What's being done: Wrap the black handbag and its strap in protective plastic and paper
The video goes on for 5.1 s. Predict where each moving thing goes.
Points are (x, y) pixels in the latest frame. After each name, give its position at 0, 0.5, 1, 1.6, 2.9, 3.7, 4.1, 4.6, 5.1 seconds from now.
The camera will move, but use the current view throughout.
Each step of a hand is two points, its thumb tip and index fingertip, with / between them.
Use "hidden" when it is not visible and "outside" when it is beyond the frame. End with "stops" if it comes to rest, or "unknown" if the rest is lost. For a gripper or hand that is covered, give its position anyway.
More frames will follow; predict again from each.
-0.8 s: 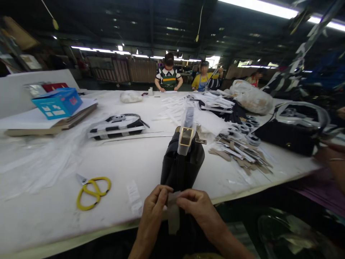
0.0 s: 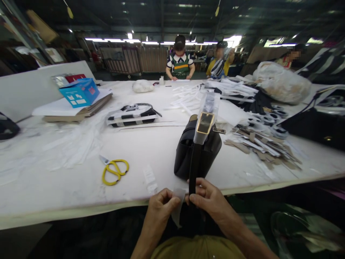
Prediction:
translucent plastic strap sleeve: (178, 205) (176, 212) (174, 213) (177, 207) (189, 178) (185, 179) (186, 178) (191, 171) (189, 173)
left hand: (178, 197)/(174, 205) (173, 210)/(174, 218) (172, 212)/(174, 216) (176, 209)/(177, 209) (185, 156)/(183, 163) (182, 153)/(177, 156) (190, 155)/(185, 158) (197, 146)/(190, 149) (196, 150)/(188, 152)
right hand: (189, 194)/(189, 188) (190, 192)/(192, 194) (184, 193)/(188, 197) (184, 190)/(188, 194) (190, 125)/(190, 134) (204, 145)/(201, 150) (190, 134)/(188, 144) (191, 131)/(188, 138) (206, 138)/(202, 137)

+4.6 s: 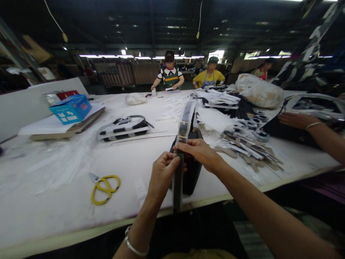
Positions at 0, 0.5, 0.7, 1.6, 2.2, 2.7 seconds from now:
left hand: (182, 158)/(177, 161) (181, 162)/(175, 164) (179, 164)/(175, 166) (174, 176)/(172, 182) (169, 184)/(176, 172) (169, 176)/(173, 182)
right hand: (176, 145)/(175, 151) (188, 150)/(187, 149) (184, 170)/(182, 173) (172, 170)/(174, 175) (172, 168)/(174, 176) (171, 169)/(174, 179)

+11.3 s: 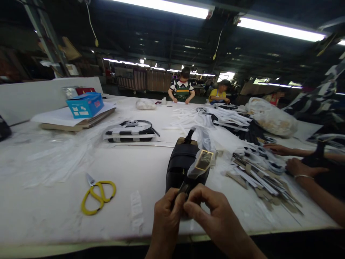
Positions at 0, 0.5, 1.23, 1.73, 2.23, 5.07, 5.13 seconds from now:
black handbag with gold buckle: (186, 169) (185, 171) (186, 171) (188, 167) (187, 175) (168, 170) (168, 170)
translucent plastic strap sleeve: (182, 191) (177, 221) (185, 206) (181, 218) (145, 129) stops
left hand: (183, 192)/(186, 202) (184, 197)/(187, 210) (191, 200)/(193, 205) (191, 198)/(192, 213) (173, 210)/(168, 195) unknown
right hand: (187, 202)/(192, 211) (187, 194)/(189, 188) (188, 187)/(179, 194) (191, 189)/(177, 191) (203, 193)/(196, 181) (267, 213)/(262, 216) (270, 226)/(261, 225)

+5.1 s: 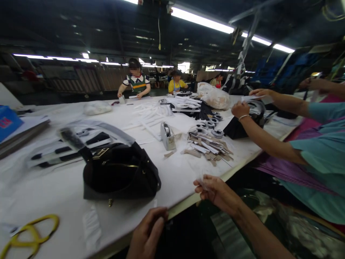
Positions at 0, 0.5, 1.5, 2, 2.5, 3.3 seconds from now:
black handbag with gold buckle: (121, 173) (121, 173) (121, 173) (118, 178) stops
translucent plastic strap sleeve: (70, 138) (70, 138) (70, 138) (78, 133) (85, 127) (78, 131)
translucent plastic strap sleeve: (199, 180) outside (153, 184) (139, 208) (141, 202) (140, 210)
left hand: (162, 218)/(165, 212) (165, 238)/(169, 237) (152, 219)/(152, 211) (111, 186)/(110, 172) (99, 194)/(100, 184) (120, 206)/(147, 203)
right hand: (202, 180)/(201, 182) (169, 231)/(163, 233) (150, 169)/(152, 166) (131, 185)/(135, 180) (132, 182)/(133, 181) (129, 183)/(136, 178)

